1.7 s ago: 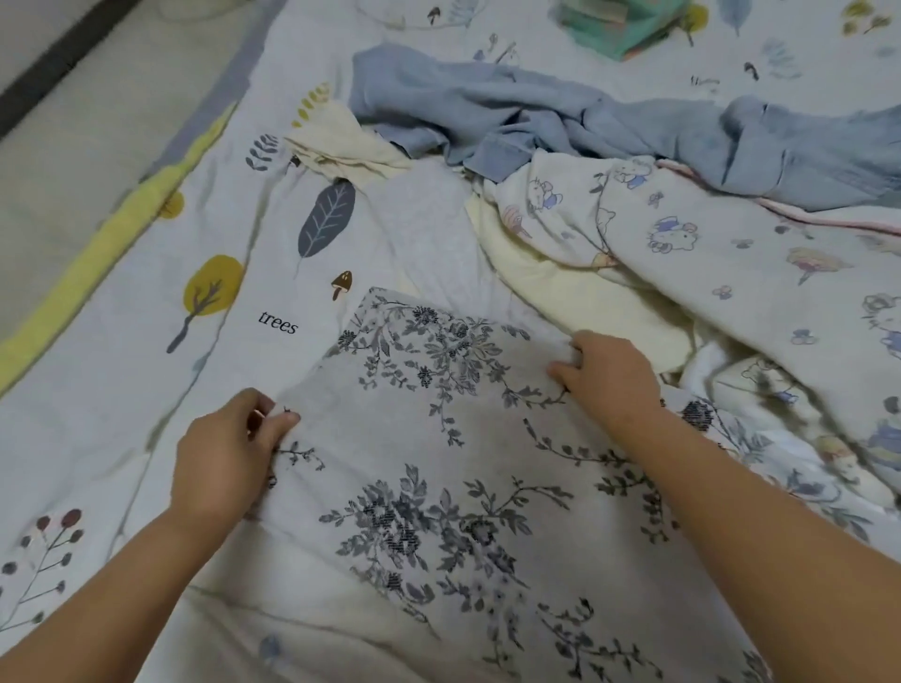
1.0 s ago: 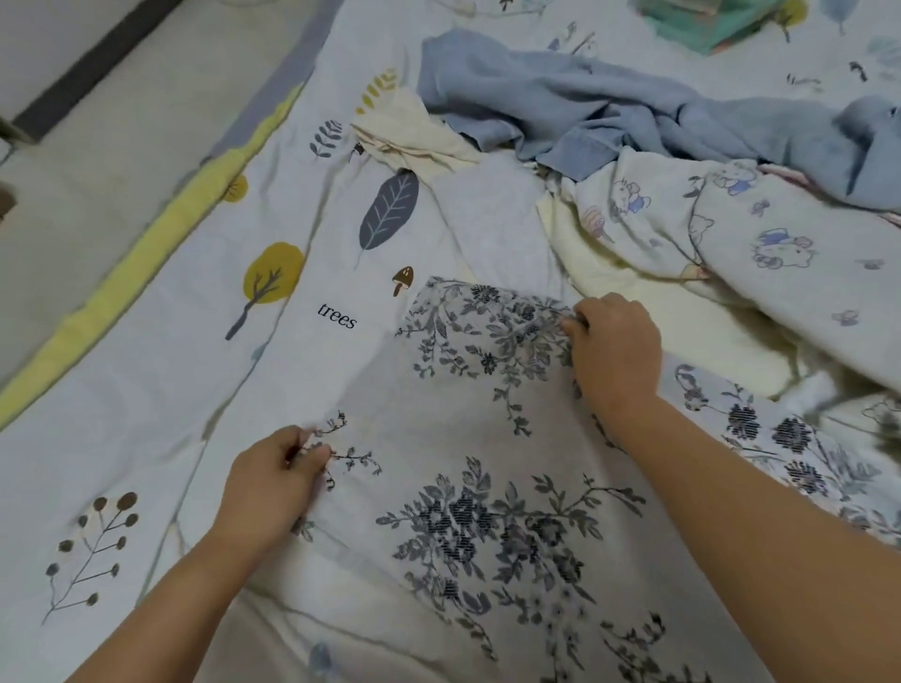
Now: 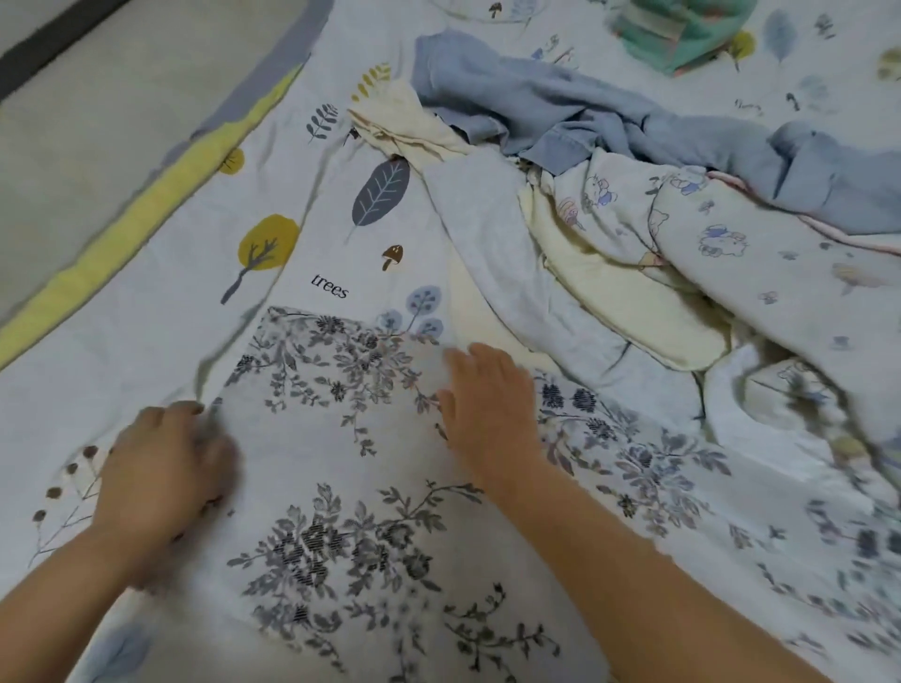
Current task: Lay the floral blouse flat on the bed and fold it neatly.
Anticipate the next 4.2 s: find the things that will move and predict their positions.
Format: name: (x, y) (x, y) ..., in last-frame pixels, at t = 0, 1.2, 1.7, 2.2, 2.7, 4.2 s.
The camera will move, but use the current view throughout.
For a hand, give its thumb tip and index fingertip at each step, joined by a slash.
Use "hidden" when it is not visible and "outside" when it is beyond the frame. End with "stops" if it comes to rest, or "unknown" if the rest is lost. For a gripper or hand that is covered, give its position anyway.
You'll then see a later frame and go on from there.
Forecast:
grey floral blouse: (465, 514) (521, 541) (504, 548) (610, 602) (719, 647) (828, 672)
left hand: (212, 446)/(191, 427) (342, 455)/(327, 422) (256, 470)/(223, 413) (430, 594)/(467, 495) outside/(699, 657) (533, 585)/(545, 632)
right hand: (445, 387)/(449, 349) (554, 515)/(563, 478) (499, 503)/(485, 469) (430, 465)/(446, 435) (703, 520)/(704, 449) outside

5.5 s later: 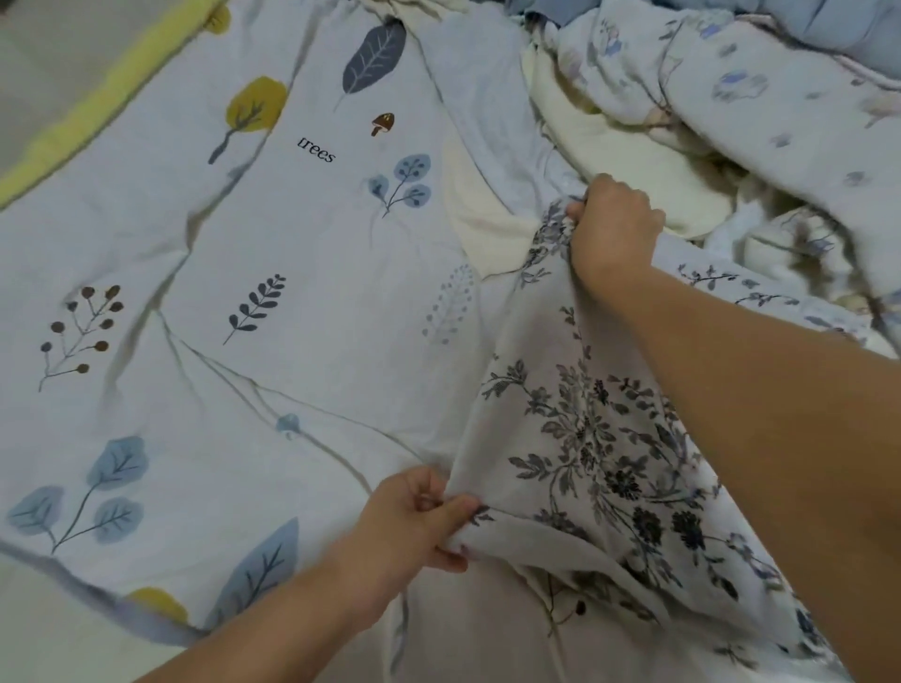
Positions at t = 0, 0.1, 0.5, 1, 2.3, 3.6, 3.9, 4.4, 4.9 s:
grey floral blouse: (648, 451) (644, 453) (724, 462) (768, 481) (787, 511) (701, 459) (660, 451) (666, 459) (661, 459)
left hand: (471, 500)/(448, 512) (472, 503)/(455, 518) (498, 383)/(474, 372) (515, 387)/(484, 364) (674, 476)/(671, 435) (592, 361)/(589, 321) (610, 368)/(604, 300) (767, 401)/(762, 390) (792, 346)/(751, 334)
right hand: (580, 196)/(598, 199) (567, 209)/(586, 204) (592, 410)/(628, 360) (767, 451)/(795, 451) outside (721, 508)/(751, 445) (739, 514)/(782, 468) (804, 363)/(763, 336) (882, 364)/(897, 372)

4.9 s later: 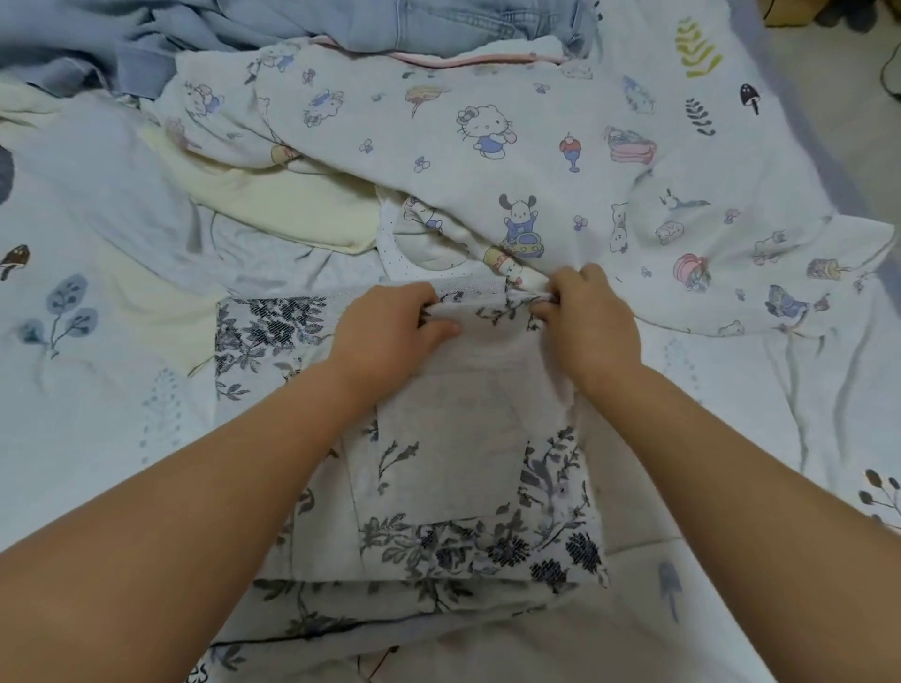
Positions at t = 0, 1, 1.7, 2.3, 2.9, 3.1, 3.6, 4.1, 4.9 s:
grey floral blouse: (408, 465) (391, 462) (401, 457) (408, 449) (433, 445) (405, 447) (196, 470) outside outside
left hand: (457, 316)/(431, 317) (471, 258)/(448, 279) (427, 433)/(417, 372) (335, 436)/(293, 372) (273, 427)/(222, 386) (205, 443)/(152, 402) outside outside outside
right hand: (535, 294)/(551, 293) (577, 460)/(579, 459) (445, 500)/(469, 432) (525, 444)/(545, 418) (505, 432)/(526, 408) (473, 433)/(491, 400) (86, 378)/(93, 331) outside outside

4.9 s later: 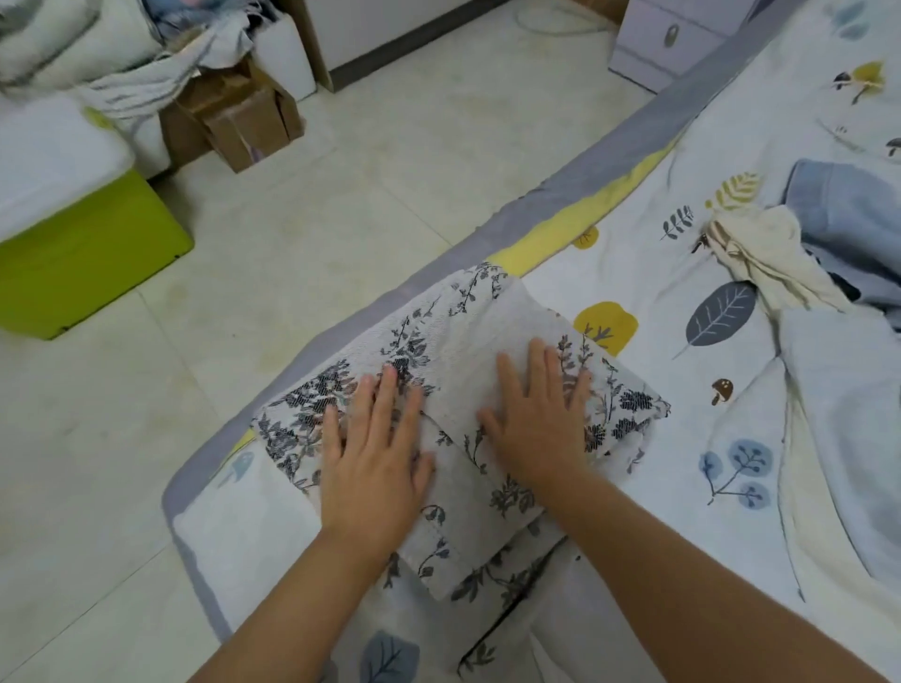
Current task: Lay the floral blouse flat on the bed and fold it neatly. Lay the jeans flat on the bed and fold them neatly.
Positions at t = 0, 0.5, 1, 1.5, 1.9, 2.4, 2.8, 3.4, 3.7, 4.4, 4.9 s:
grey floral blouse: (458, 437) (445, 442) (540, 379) (540, 379) (540, 379) (540, 379) (540, 379) (540, 379) (540, 379) (540, 379) hidden
light blue jeans: (852, 225) (852, 225) (852, 225) (852, 225) (852, 225) outside outside outside outside hidden hidden
left hand: (432, 448)/(413, 388) (416, 426)/(399, 372) (715, 489)/(686, 501) outside outside outside outside unknown
right hand: (483, 399)/(507, 343) (531, 415)/(540, 372) (815, 625)/(777, 596) outside outside outside outside unknown

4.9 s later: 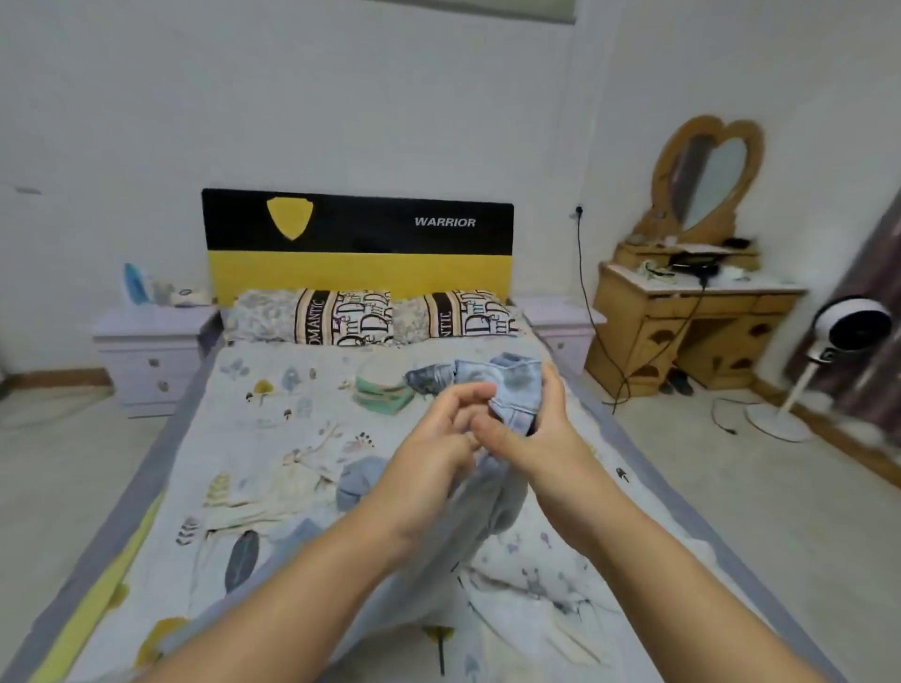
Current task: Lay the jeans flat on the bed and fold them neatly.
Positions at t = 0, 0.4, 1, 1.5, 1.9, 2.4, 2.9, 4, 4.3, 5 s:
light blue jeans: (443, 514) (470, 563) (664, 601) (726, 593) (745, 662) outside outside outside outside outside
left hand: (466, 458)/(506, 398) (419, 404)/(439, 388) (811, 515)/(788, 477) (673, 395)/(680, 403) (723, 514)/(719, 514) (732, 561)/(720, 526) (693, 654)/(693, 660) outside outside/(732, 668) (497, 682)/outside
right hand: (463, 409)/(509, 356) (593, 470)/(580, 433) (793, 441)/(798, 398) outside outside outside outside (804, 675)/outside outside outside/(631, 680)

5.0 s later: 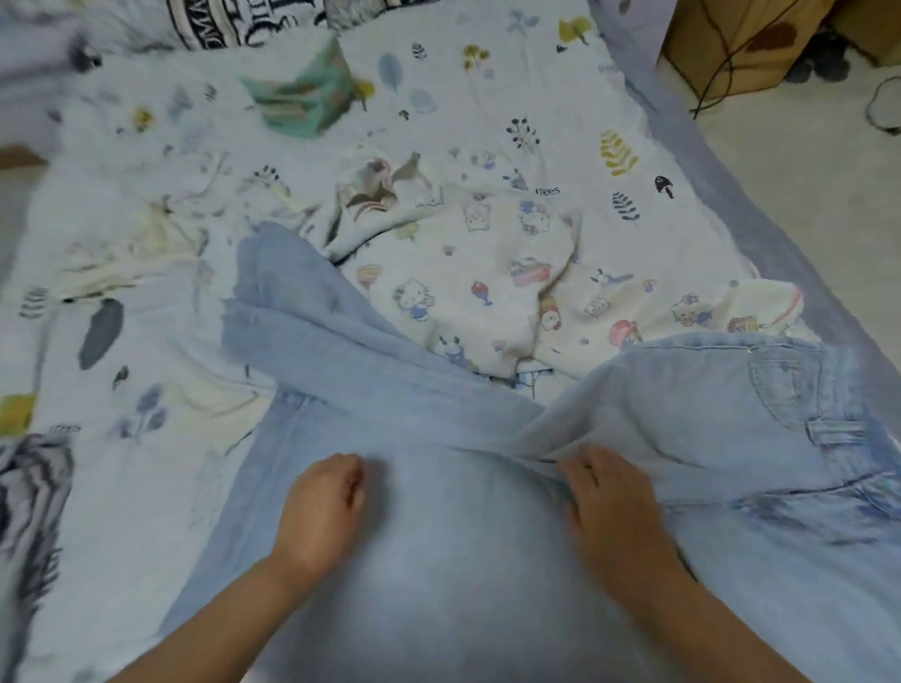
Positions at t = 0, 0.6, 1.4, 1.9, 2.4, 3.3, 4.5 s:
light blue jeans: (535, 486) (435, 523) (384, 531) (424, 508) (426, 490) (368, 471) (356, 497)
left hand: (354, 484)/(359, 487) (194, 554)/(163, 587) (134, 570)/(113, 568) (230, 467)/(234, 429) (300, 407)/(273, 404) (155, 356)/(132, 366) (124, 499)/(103, 520)
right hand: (582, 510)/(578, 482) outside (379, 488)/(376, 485) (440, 413)/(449, 379) (434, 423)/(430, 414) (461, 325)/(472, 328) (351, 543)/(361, 483)

